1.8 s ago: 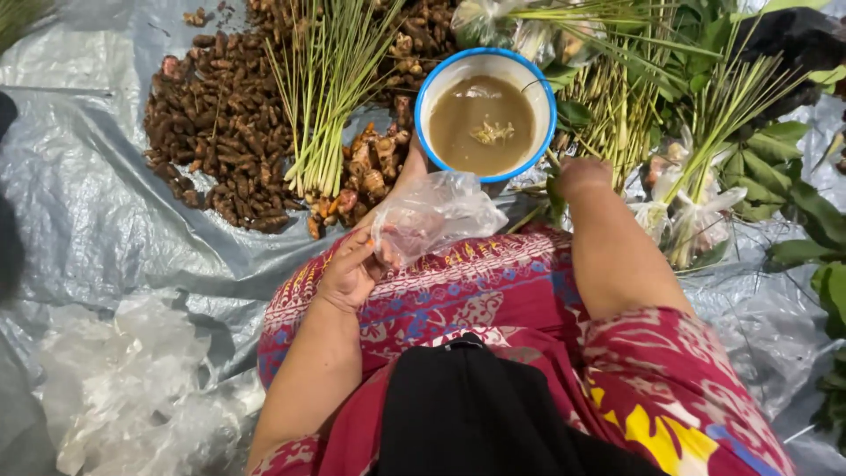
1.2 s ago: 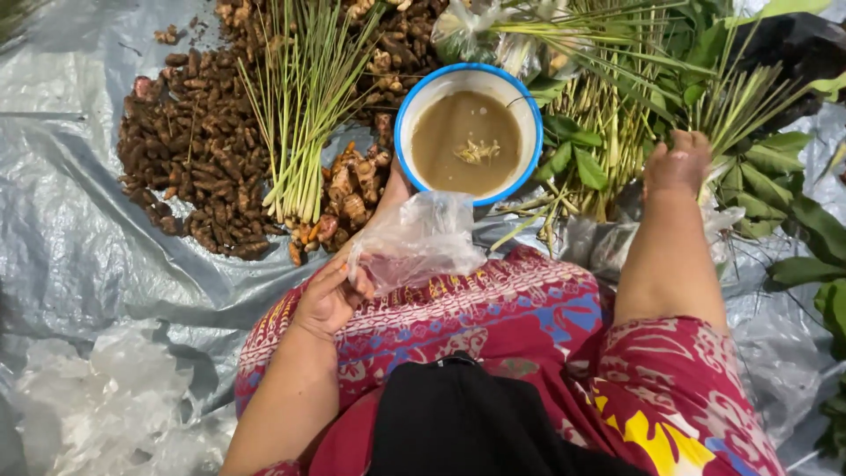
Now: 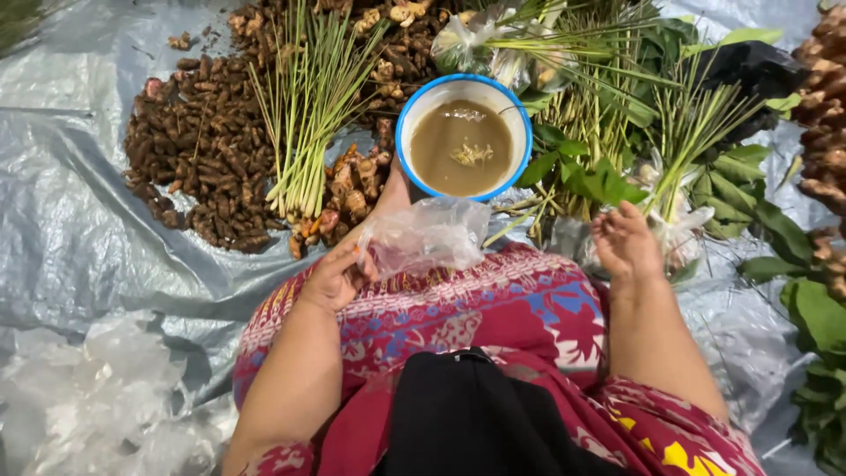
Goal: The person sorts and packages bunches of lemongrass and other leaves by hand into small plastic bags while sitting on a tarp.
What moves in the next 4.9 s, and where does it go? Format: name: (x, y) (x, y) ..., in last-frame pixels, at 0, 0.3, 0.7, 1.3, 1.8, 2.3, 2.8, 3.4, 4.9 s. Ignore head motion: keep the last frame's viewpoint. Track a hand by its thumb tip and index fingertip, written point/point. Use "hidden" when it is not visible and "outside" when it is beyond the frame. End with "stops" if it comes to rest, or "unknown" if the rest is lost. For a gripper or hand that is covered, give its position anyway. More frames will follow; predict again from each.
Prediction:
small clear plastic bag: (426, 235) (424, 235) (429, 245) (430, 241) (435, 244) (414, 249) (393, 255) (419, 263) (250, 185)
bunch of broad green leaves: (603, 184) (590, 210) (588, 201) (625, 211) (617, 208) (399, 269) (406, 239) hidden (241, 184)
left hand: (358, 251)/(372, 237) (365, 255)/(376, 239) (372, 268)/(382, 252) (372, 266)/(382, 248) (386, 272)/(389, 242) (380, 288)/(373, 257) (381, 293)/(371, 259) (385, 316)/(388, 285) (224, 201)/(204, 178)
right hand: (616, 219)/(627, 205) (565, 248)/(563, 223) (605, 220)/(600, 209) (575, 227)/(568, 221) (652, 212)/(670, 197) (431, 302)/(416, 280) (416, 272)/(409, 255) (410, 278)/(421, 270) (379, 168)/(381, 156)

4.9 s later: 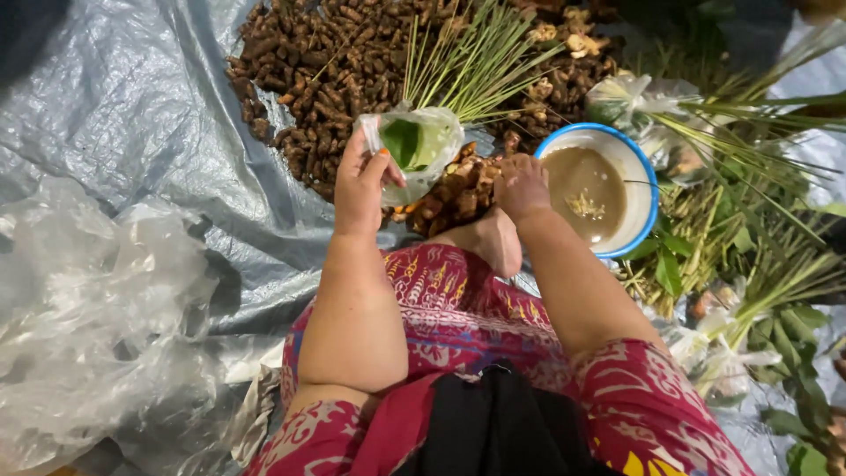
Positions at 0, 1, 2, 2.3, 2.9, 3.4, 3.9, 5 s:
small clear plastic bag: (415, 148) (420, 154) (407, 152) (408, 147) (413, 150) (415, 156) (400, 166) (387, 178)
knobby galangal chunk: hidden (508, 152) (472, 178) (473, 172) (470, 177) (482, 164) (415, 156) (394, 174)
left hand: (385, 152)/(373, 119) (396, 159)/(392, 122) (370, 149)/(359, 116) (374, 149)/(364, 117) (382, 153)/(374, 118) (388, 155)/(384, 123) (394, 156)/(395, 124) (363, 156)/(363, 128)
right hand: (497, 178)/(501, 167) (539, 145)/(533, 132) (478, 176)/(479, 158) (490, 166)/(498, 165) (471, 187)/(480, 170) (493, 170)/(500, 166) (432, 167)/(416, 137) (415, 224)/(419, 205)

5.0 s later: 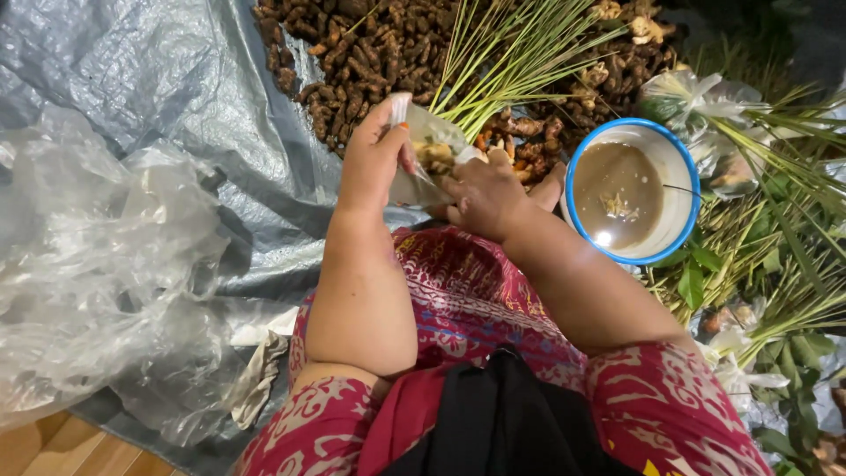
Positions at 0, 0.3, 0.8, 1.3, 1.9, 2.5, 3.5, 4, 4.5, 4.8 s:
small clear plastic bag: (426, 156) (450, 121) (390, 147) (349, 97) (413, 150) (347, 98) (359, 113) (450, 153) (471, 207) (471, 183)
bunch of broad green leaves: hidden (453, 121) (397, 111) (336, 100) (427, 173) (335, 103) (348, 113) (465, 160) (480, 202) (465, 178)
knobby galangal chunk: (434, 153) (426, 118) hidden hidden hidden hidden hidden hidden hidden hidden
small brown turmeric root: hidden hidden hidden (388, 158) (409, 147) hidden hidden hidden hidden hidden
small bunch of lemongrass stalks: hidden hidden hidden hidden hidden (464, 113) (553, 100) (580, 132) (510, 62) (461, 50)
left hand: (403, 130)/(406, 97) (398, 122)/(394, 81) (367, 111)/(354, 77) (307, 107)/(281, 81) (372, 121)/(368, 89) (317, 110)/(290, 89) (319, 107)/(299, 81) (431, 121)/(441, 106) (476, 187)/(488, 159) (445, 162)/(458, 147)
right hand: (444, 208)/(449, 187) (470, 151)/(493, 106) (423, 191)/(429, 191) (397, 195)/(396, 189) (430, 141)/(437, 106) (442, 130)/(422, 111) (495, 111)/(494, 103) (492, 140)/(491, 136) (475, 109)/(478, 129) (492, 108)/(516, 49)

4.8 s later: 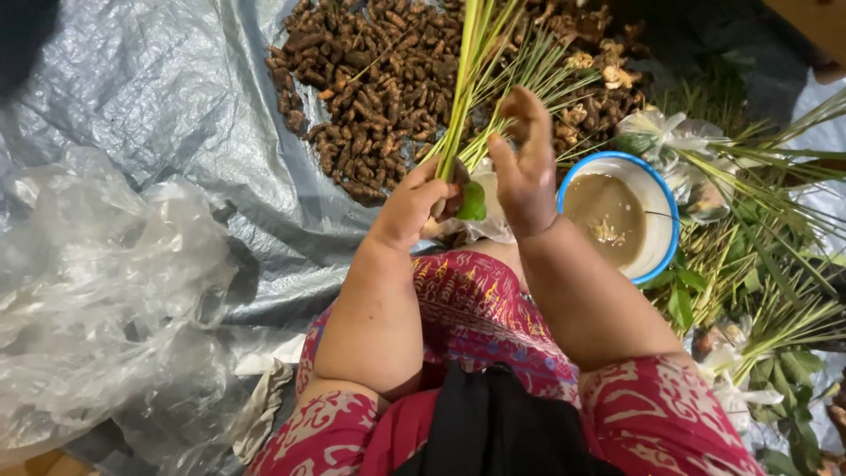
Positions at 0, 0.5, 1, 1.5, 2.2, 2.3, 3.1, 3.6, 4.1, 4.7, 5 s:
small clear plastic bag: (476, 205) (465, 203) (388, 150) (461, 203) (537, 227) (547, 244) (611, 426) (594, 409) (569, 407) (523, 378) (534, 366)
bunch of broad green leaves: (471, 201) (465, 198) (459, 197) (452, 196) hidden hidden (590, 411) hidden hidden hidden hidden
small bunch of lemongrass stalks: (465, 90) (447, 102) (317, 101) (419, 97) (650, 183) (670, 209) (773, 370) (733, 409) (656, 343) (561, 271) (523, 261)
single thin lemongrass stalk: (496, 59) (514, 93) (539, 116) outside stops
left hand: (452, 186)/(463, 173) (457, 173)/(455, 156) (375, 152)/(366, 138) (435, 171)/(433, 171) (498, 223)/(533, 214) (518, 228)/(551, 226) (594, 396)/(593, 386) (582, 382)/(591, 356) (577, 450)/(592, 425) (466, 428)/(446, 413) outside
right hand: (496, 136)/(515, 87) (476, 136)/(471, 129) (517, 128)/(519, 134) (510, 130)/(513, 99) (562, 222)/(588, 200) (571, 248)/(594, 231) (674, 396)/(665, 381) (573, 387)/(583, 376) (494, 379)/(501, 379) (483, 361)/(483, 349) (473, 335)/(475, 324)

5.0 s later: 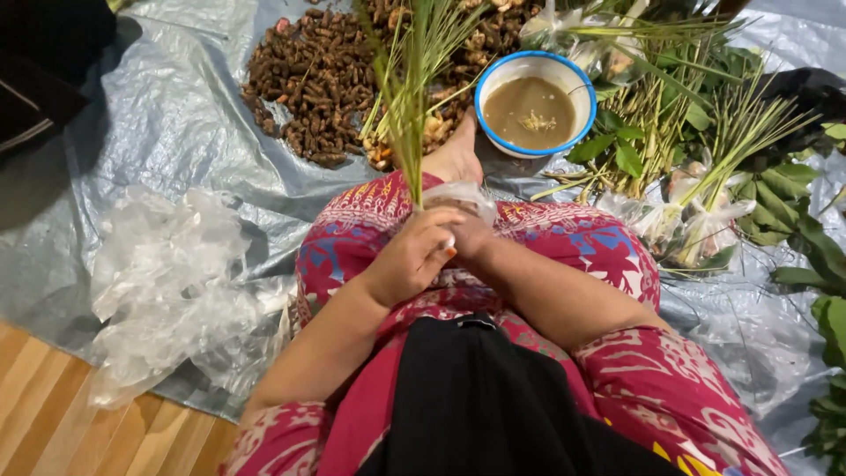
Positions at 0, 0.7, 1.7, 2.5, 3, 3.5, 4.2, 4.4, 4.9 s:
small clear plastic bag: (457, 212) (476, 218) (445, 203) (454, 220) (464, 233) (473, 238) (467, 219) (469, 224) (465, 218)
small bunch of lemongrass stalks: (410, 126) (489, 162) (359, 144) (387, 135) (428, 135) (462, 125) (430, 120) (436, 121) (405, 122)
left hand: (461, 250)/(456, 244) (463, 240)/(460, 237) (451, 250)/(445, 253) (431, 223)/(434, 196) (456, 234)/(466, 211) (474, 230)/(471, 203) (465, 217)/(455, 209) (467, 218)/(456, 211) (464, 208)/(451, 203)
right hand: (433, 229)/(435, 222) (458, 237)/(451, 233) (460, 209)/(478, 162) (467, 233)/(458, 209) (491, 211)/(485, 194) (469, 220)/(466, 214) (472, 228)/(484, 185) (477, 221)/(478, 200) (478, 225)/(483, 221)

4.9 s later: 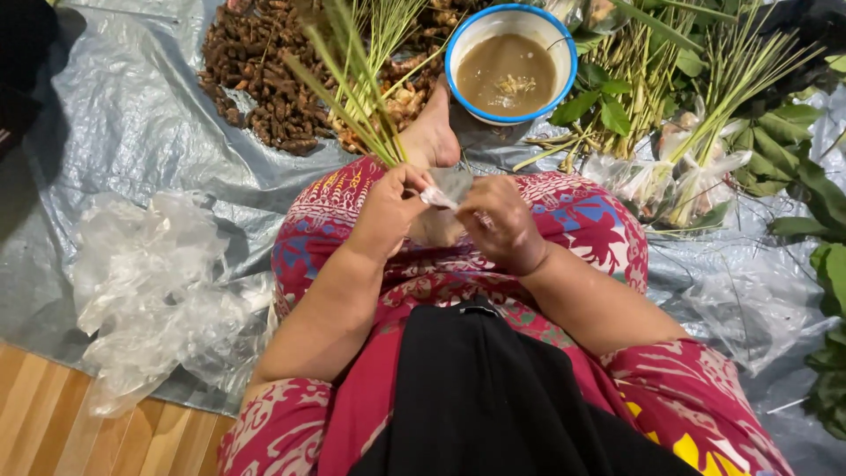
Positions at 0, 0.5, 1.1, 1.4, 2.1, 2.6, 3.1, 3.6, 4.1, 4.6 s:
small clear plastic bag: (443, 208) (447, 205) (471, 226) (469, 224) (474, 216) (471, 226) (477, 213) (474, 224) (468, 205) (468, 160)
small bunch of lemongrass stalks: (366, 108) (370, 117) (450, 109) (452, 110) (492, 113) (484, 123) (541, 126) (569, 147) (450, 143) (496, 121)
left hand: (441, 196)/(427, 192) (439, 217)/(444, 215) (468, 212)/(468, 217) (463, 208)/(458, 215) (472, 216)/(468, 222) (462, 215)/(465, 213) (451, 249)/(456, 245) (438, 258)/(444, 259) (449, 210)/(460, 199) (478, 175)/(480, 179)
right hand: (456, 215)/(461, 211) (451, 218)/(458, 199) (462, 207)/(467, 190) (471, 205)/(462, 186) (475, 204)/(473, 189) (474, 200)/(472, 204) (511, 159)/(509, 164) (536, 171)/(534, 172) (458, 172)/(457, 173) (451, 200)/(473, 175)

